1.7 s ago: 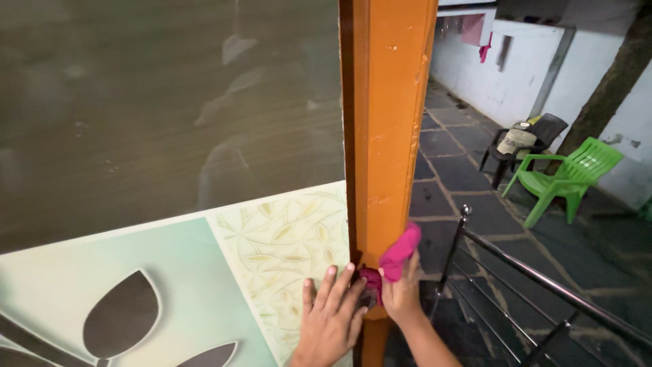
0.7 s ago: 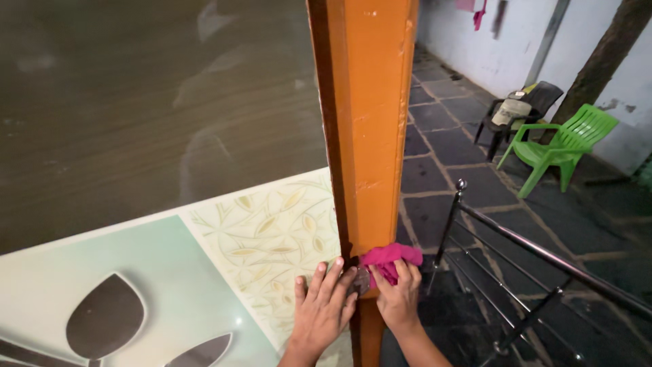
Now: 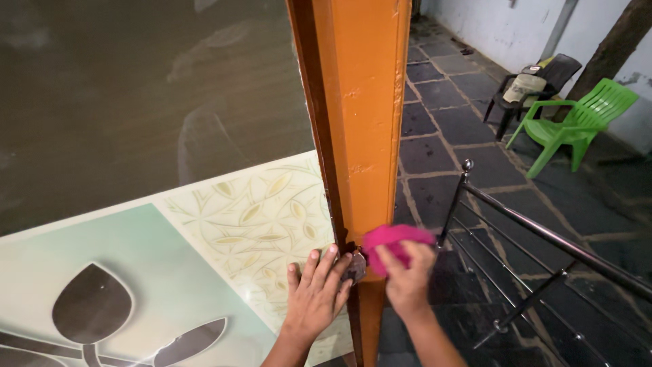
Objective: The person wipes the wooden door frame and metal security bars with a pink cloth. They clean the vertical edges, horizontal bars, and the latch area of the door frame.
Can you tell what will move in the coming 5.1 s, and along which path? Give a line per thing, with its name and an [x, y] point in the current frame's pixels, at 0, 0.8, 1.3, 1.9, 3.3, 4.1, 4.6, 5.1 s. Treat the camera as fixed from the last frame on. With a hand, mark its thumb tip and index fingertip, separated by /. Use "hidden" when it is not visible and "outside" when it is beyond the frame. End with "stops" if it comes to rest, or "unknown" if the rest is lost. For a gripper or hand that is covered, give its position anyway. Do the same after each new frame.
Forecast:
pink cloth: [393, 245] [375, 282] [362, 284] [363, 299] [379, 278] outside [415, 342] [351, 324]
left hand: [348, 281]/[346, 257] [347, 282]/[347, 258] [338, 287]/[341, 260] [331, 291]/[341, 262] [327, 303]/[331, 275] outside outside [411, 354]/[414, 341]
right hand: [395, 262]/[381, 247] [381, 298]/[373, 267] [369, 310]/[358, 279] [370, 321]/[356, 292] [376, 286]/[380, 243] outside outside/[414, 337] [359, 344]/[345, 343]

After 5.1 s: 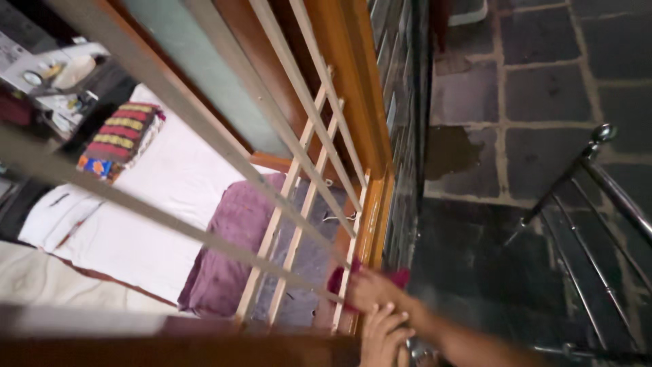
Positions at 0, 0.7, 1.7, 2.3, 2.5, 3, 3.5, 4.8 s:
pink cloth: [359, 283] [399, 197] [410, 207] [424, 240] [407, 170] [405, 195] [371, 171] [378, 218]
left hand: [402, 340]/[408, 330] [411, 256]/[405, 237] [407, 244]/[400, 224] [404, 246]/[397, 224] [401, 250]/[395, 228] [395, 266]/[398, 240] [395, 267]/[398, 246] [402, 288]/[410, 276]
right hand: [359, 304]/[346, 297] [400, 217]/[386, 207] [410, 220]/[407, 196] [433, 244]/[418, 226] [427, 190]/[410, 165] [406, 194]/[390, 177] [371, 168]/[375, 145] [378, 209]/[378, 186]

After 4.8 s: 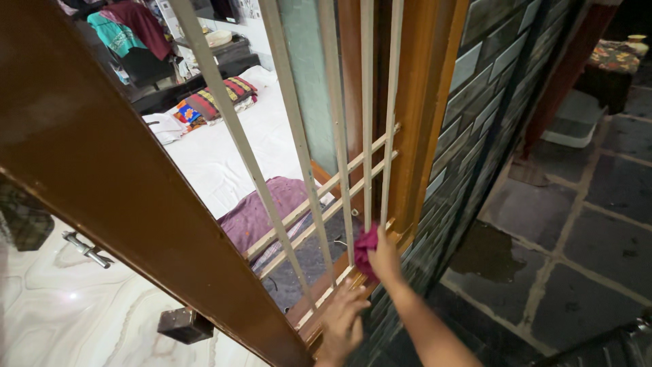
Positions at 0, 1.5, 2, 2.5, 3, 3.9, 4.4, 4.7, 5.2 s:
pink cloth: [366, 252] [474, 22] outside hidden hidden outside outside outside outside
left hand: [354, 312]/[364, 303] [362, 155]/[316, 106] unknown
right hand: [369, 244]/[378, 224] outside outside unknown

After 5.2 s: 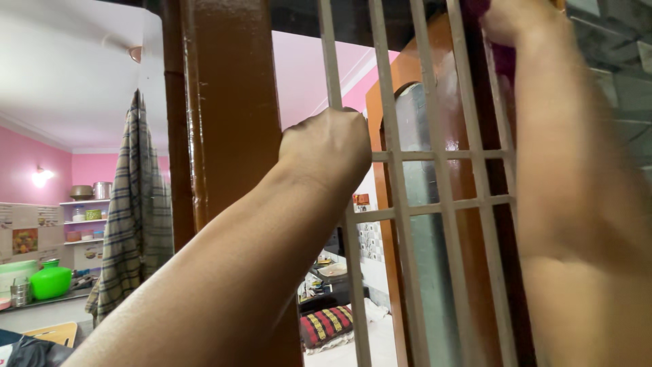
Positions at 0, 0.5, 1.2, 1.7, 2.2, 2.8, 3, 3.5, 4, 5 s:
pink cloth: [497, 46] [526, 57] [493, 58] [441, 60] [468, 131] [506, 158] [493, 111] [414, 61] [437, 104] [482, 215]
left hand: [345, 149]/[343, 149] [339, 132]/[341, 104] [332, 133]/[342, 76] [331, 126]/[337, 82] [333, 111]/[334, 69] [328, 111]/[329, 62] [327, 110]/[323, 68] [347, 134]/[342, 104] [352, 117]/[347, 74] [344, 117]/[339, 104]
right hand: [492, 16]/[490, 11] [524, 27]/[526, 8] [488, 29]/[495, 20] [443, 22]/[446, 3] [463, 98]/[456, 103] [503, 137]/[499, 128] [489, 72]/[491, 60] [414, 17]/[425, 6] [422, 43]/[420, 51] [465, 176]/[461, 168]

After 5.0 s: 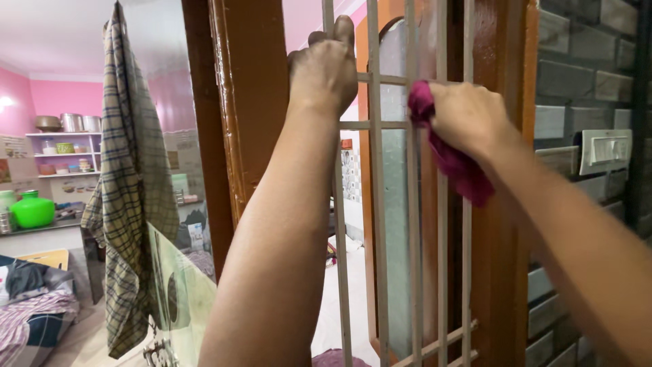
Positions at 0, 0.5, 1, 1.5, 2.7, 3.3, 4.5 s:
pink cloth: [446, 145] [428, 57] outside [404, 24] [489, 117] outside outside
left hand: [337, 48]/[333, 36] [334, 60]/[341, 26] [354, 22]/[345, 36] [370, 12]/[355, 37] [361, 64]/[349, 65] [492, 67]/[493, 23] [514, 108]/[517, 65]
right hand: [436, 110]/[435, 104] [433, 10]/[443, 20] outside outside [517, 71]/[520, 75] outside outside

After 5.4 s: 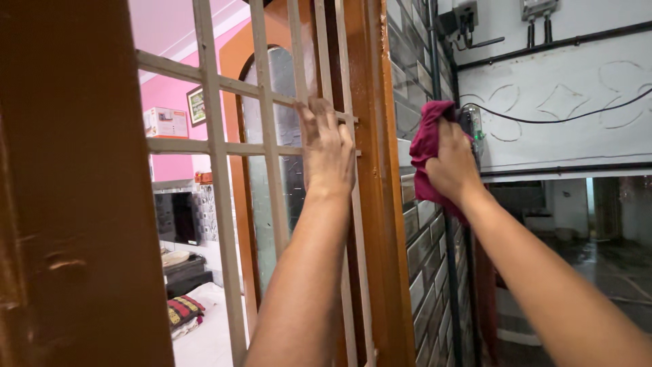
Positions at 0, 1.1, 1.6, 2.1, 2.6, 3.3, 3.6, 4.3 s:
pink cloth: [432, 155] outside hidden hidden hidden hidden hidden hidden
right hand: [436, 154]/[438, 113] outside unknown

